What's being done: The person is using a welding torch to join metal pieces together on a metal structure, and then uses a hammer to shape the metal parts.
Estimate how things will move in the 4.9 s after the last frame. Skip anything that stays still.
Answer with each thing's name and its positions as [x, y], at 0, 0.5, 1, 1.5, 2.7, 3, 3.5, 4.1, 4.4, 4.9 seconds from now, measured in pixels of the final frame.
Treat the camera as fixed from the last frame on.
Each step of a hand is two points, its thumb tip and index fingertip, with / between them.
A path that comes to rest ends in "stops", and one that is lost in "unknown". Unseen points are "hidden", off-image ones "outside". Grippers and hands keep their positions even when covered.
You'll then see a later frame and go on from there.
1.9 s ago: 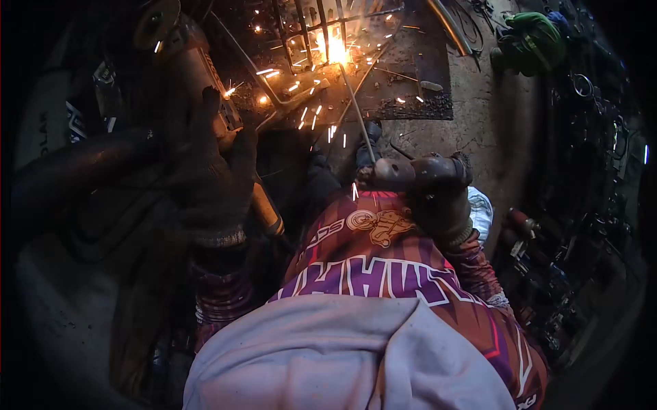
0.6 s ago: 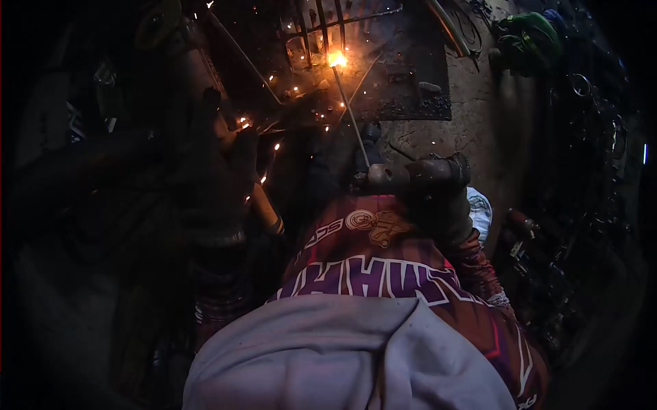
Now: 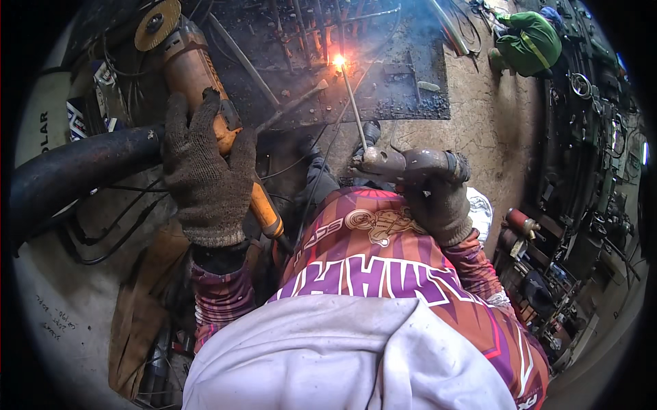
left hand: [246, 135]/[212, 99] [247, 134]/[217, 97] [248, 132]/[216, 94] [244, 134]/[213, 97] [248, 134]/[216, 96] [245, 134]/[214, 97] [237, 133]/[212, 96] [247, 122]/[220, 85] [244, 125]/[216, 88] [241, 128]/[212, 88]
right hand: [412, 181]/[409, 169] [401, 184]/[404, 166] [403, 184]/[408, 167] [408, 180]/[407, 167] [407, 178]/[404, 165] [412, 181]/[408, 163] [406, 176]/[401, 161] [404, 183]/[403, 157] [407, 175]/[409, 158] [403, 179]/[410, 166]

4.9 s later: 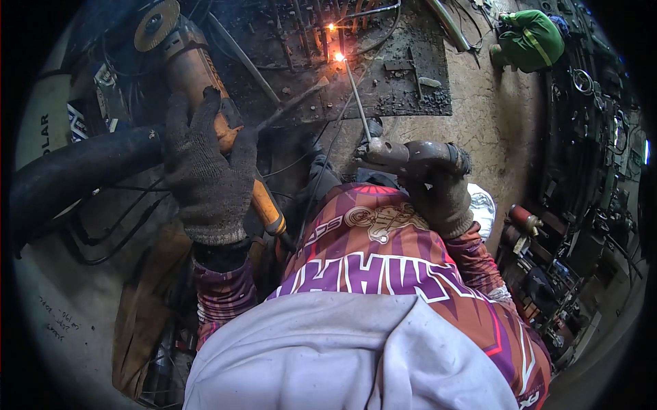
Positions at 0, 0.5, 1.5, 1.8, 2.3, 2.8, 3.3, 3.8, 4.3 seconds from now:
welding electrode holder with rod: [411, 156] [411, 153] [423, 154] [420, 152] [466, 151] [563, 133] [588, 107] hidden hidden
left hand: [242, 131]/[211, 92] [243, 132]/[211, 96] [249, 132]/[213, 95] [246, 133]/[213, 97] [240, 131]/[209, 98] [237, 131]/[208, 97] [384, 137]/[362, 124] [482, 124]/[472, 109] [476, 88]/[465, 75]
right hand: [405, 179]/[412, 167] [407, 178]/[410, 164] [412, 174]/[414, 162] [411, 171]/[414, 159] [424, 170]/[441, 139] [526, 136]/[525, 124] [540, 94]/[534, 90] unknown

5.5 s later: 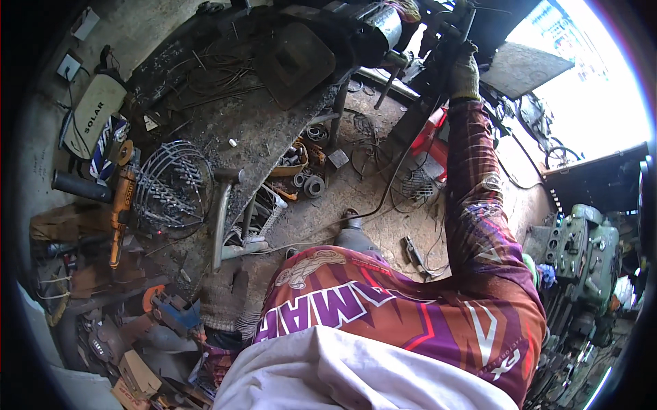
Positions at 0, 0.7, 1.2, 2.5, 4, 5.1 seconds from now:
welding electrode holder with rod: [458, 49] [404, 45] [402, 49] [283, 105] hidden hidden
metal-handled hammer: [222, 213] [222, 213] [222, 213] [220, 236] [265, 150] [262, 151]
T-handled metal bar tool: [139, 208] [139, 208] [139, 208] [139, 208] hidden [127, 236]
left hand: [242, 274]/[237, 262] [303, 250]/[292, 238] [306, 228]/[297, 220] [231, 267]/[217, 253] [146, 233]/[143, 241] [132, 279]/[126, 271]
right hand: [466, 46]/[447, 38] [413, 45]/[400, 46] [399, 63]/[400, 53] [339, 202]/[341, 200] [252, 140]/[254, 141] [251, 136]/[251, 141]

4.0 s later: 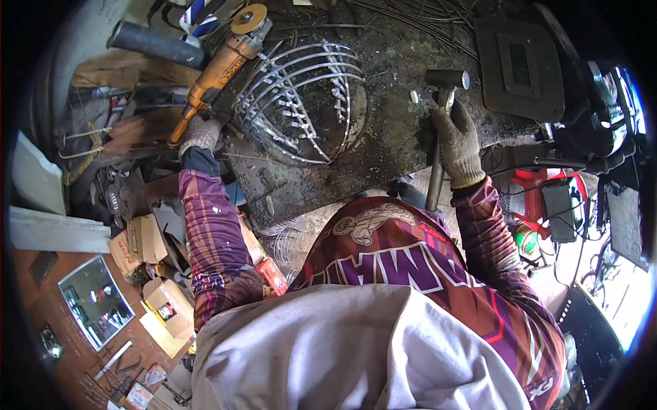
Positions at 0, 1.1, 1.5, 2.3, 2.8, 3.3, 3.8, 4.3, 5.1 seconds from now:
metal-handled hammer: [441, 131] [440, 132] [413, 138] [449, 138] [449, 134] [449, 139] [446, 139] [460, 120] [451, 134]
T-handled metal bar tool: hidden [206, 128] [172, 183] [282, 34] [386, 135] [383, 160] [382, 160] [322, 89] [313, 19]
left hand: [226, 115]/[217, 119] [190, 172]/[185, 161] [159, 239]/[156, 228] [183, 74]/[169, 47] [303, 162]/[295, 157] [328, 196]/[324, 181] [333, 192]/[323, 182] [187, 101]/[186, 94] outside
right hand: [433, 108]/[430, 105] [438, 104]/[429, 104] [413, 99]/[402, 103] [443, 116]/[432, 110] [448, 109]/[437, 107] [446, 115]/[433, 110] [454, 104]/[439, 97] [464, 100]/[450, 89] [447, 114]/[438, 108]

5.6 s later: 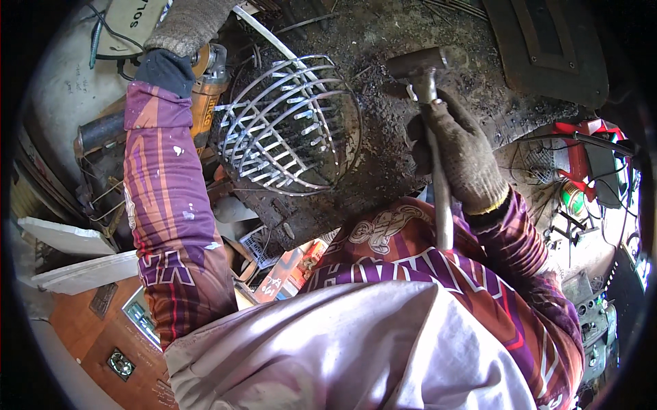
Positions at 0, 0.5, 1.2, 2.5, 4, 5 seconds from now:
metal-handled hammer: [433, 138] [381, 127] [382, 124] [387, 126] [451, 111] [395, 119]
right hand: [431, 105]/[421, 100] [366, 96]/[360, 98] [372, 90]/[369, 95] [378, 88]/[373, 96] [449, 68]/[427, 68] [385, 75]/[371, 83]

